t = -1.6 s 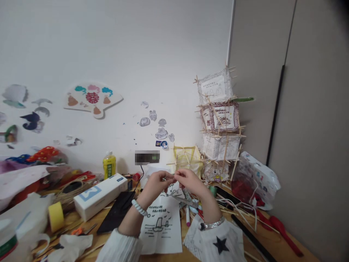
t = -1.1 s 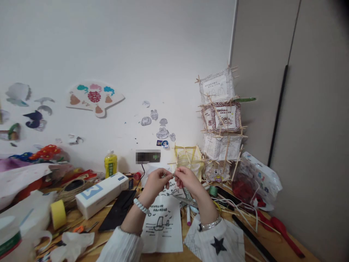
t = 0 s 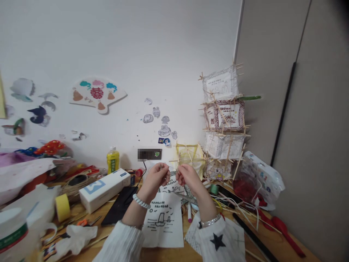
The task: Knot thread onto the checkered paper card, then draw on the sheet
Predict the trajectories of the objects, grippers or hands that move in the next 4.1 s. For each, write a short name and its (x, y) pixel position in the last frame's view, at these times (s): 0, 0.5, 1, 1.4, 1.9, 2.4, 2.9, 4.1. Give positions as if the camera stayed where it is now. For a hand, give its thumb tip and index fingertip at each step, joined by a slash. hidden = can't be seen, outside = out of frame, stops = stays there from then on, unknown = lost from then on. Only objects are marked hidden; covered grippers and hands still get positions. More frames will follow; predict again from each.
thin dark red thread: (173, 171) (172, 171) (178, 170) (176, 167) (175, 167) (176, 168) (180, 162) (183, 163)
left hand: (172, 166)/(167, 170) (169, 166)/(165, 171) (178, 170)/(175, 178) (171, 159)/(176, 167) (173, 161)/(177, 161) (177, 163)/(174, 155) (176, 168)/(177, 152) (174, 169)/(170, 145)
right hand: (178, 168)/(179, 173) (179, 171)/(178, 177) (179, 165)/(182, 174) (179, 169)/(181, 178) (177, 170)/(177, 175) (178, 168)/(178, 174) (187, 163)/(187, 171) (199, 159)/(197, 170)

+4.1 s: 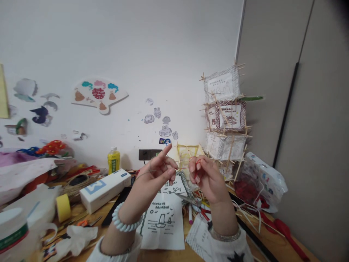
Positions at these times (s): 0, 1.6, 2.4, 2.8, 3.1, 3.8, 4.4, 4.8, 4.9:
thin dark red thread: (184, 164) (177, 162) (180, 197) (182, 172) (183, 180) (185, 174) (163, 181) (172, 186) (174, 189)
left hand: (175, 170)/(172, 145) (133, 157)/(136, 161) (191, 214)/(186, 222) (174, 172)/(174, 182) (189, 186)/(185, 194) (187, 180)/(176, 196) (153, 159)/(155, 167) (166, 167)/(170, 181) (168, 169)/(171, 184)
right hand: (200, 160)/(198, 171) (221, 163)/(217, 165) (175, 195)/(173, 195) (191, 171)/(189, 171) (182, 176)/(178, 173) (185, 164)/(183, 165) (173, 197)/(172, 197) (171, 172)/(168, 172) (171, 172)/(171, 174)

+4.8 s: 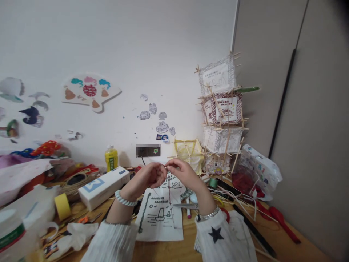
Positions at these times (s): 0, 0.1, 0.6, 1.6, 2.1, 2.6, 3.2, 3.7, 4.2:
thin dark red thread: (168, 182) (171, 185) (172, 185) (178, 181) (175, 173) (179, 178) (174, 178) (174, 184) (170, 181)
left hand: (162, 164)/(166, 177) (164, 165)/(167, 180) (168, 166)/(173, 179) (173, 167)/(179, 180) (169, 168)/(163, 183) (185, 178)/(183, 197) (169, 164)/(175, 180) (165, 159)/(176, 164) (159, 156)/(167, 160)
right hand: (167, 168)/(165, 168) (167, 168)/(167, 170) (172, 169)/(174, 172) (179, 171)/(181, 174) (186, 174)/(184, 173) (173, 163)/(171, 163) (179, 171)/(176, 166) (174, 170)/(173, 174) (176, 186)/(176, 193)

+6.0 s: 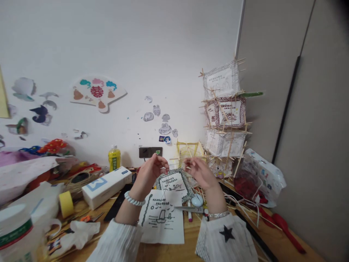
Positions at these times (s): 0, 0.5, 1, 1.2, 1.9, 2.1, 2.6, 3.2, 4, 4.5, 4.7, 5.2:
thin dark red thread: (173, 167) (173, 168) (165, 177) (165, 179) (176, 183) (179, 180) (183, 176) (188, 175) (180, 172) (183, 164) (184, 165) (179, 178)
left hand: (158, 154)/(166, 162) (159, 154)/(164, 164) (148, 152)/(153, 160) (146, 152)/(151, 160) (160, 175)/(153, 182) (181, 183)/(171, 190) (185, 191)/(180, 195) (187, 193)/(184, 190) (180, 169)/(177, 175) (177, 166)/(178, 171) (178, 166)/(179, 173) (179, 174)/(175, 182)
right hand: (193, 157)/(195, 167) (183, 171)/(182, 173) (183, 194)/(178, 188) (182, 199)/(178, 193) (179, 175)/(178, 179) (180, 169)/(179, 173) (189, 159)/(187, 164) (192, 157)/(190, 162) (185, 163)/(183, 167) (192, 158)/(189, 162) (190, 158)/(188, 163) (193, 172)/(190, 168)

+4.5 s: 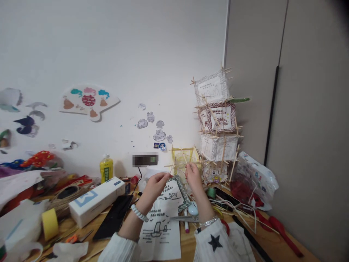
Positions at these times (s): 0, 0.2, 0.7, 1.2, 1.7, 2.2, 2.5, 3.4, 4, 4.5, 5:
thin dark red thread: (178, 172) (178, 173) (174, 186) (171, 187) (171, 180) (170, 180) (171, 179) (170, 180) (166, 178) (165, 181) (169, 182)
left hand: (171, 174)/(172, 179) (172, 174)/(174, 181) (173, 183)/(170, 191) (172, 183)/(167, 192) (169, 182)/(165, 190) (168, 177)/(167, 182) (166, 174)/(165, 179) (172, 177)/(169, 183) (164, 173)/(162, 177) (166, 178)/(161, 180) (172, 181)/(166, 180)
right hand: (187, 164)/(184, 169) (184, 165)/(183, 170) (188, 179)/(185, 175) (175, 187)/(172, 188) (179, 174)/(179, 177) (182, 166)/(181, 170) (177, 168)/(178, 175) (173, 178)/(170, 177) (171, 180)/(168, 179) (168, 184)/(167, 184) (170, 183)/(168, 184)

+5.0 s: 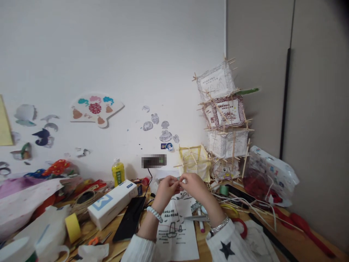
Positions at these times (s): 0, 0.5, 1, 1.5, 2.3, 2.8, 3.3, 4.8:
thin dark red thread: (179, 181) (178, 182) (177, 185) (175, 192) (178, 188) (178, 192) (181, 187) (179, 190)
left hand: (182, 180)/(177, 180) (180, 178)/(176, 182) (176, 177)/(173, 180) (173, 177)/(171, 179) (179, 181)/(175, 183) (179, 179)/(176, 183) (183, 183)/(178, 180) (181, 185)/(179, 182)
right hand: (181, 183)/(179, 184) (182, 182)/(179, 184) (182, 183)/(180, 186) (182, 188)/(182, 192) (182, 186)/(185, 190) (181, 188)/(185, 194) (183, 187)/(186, 192) (182, 191)/(185, 196)

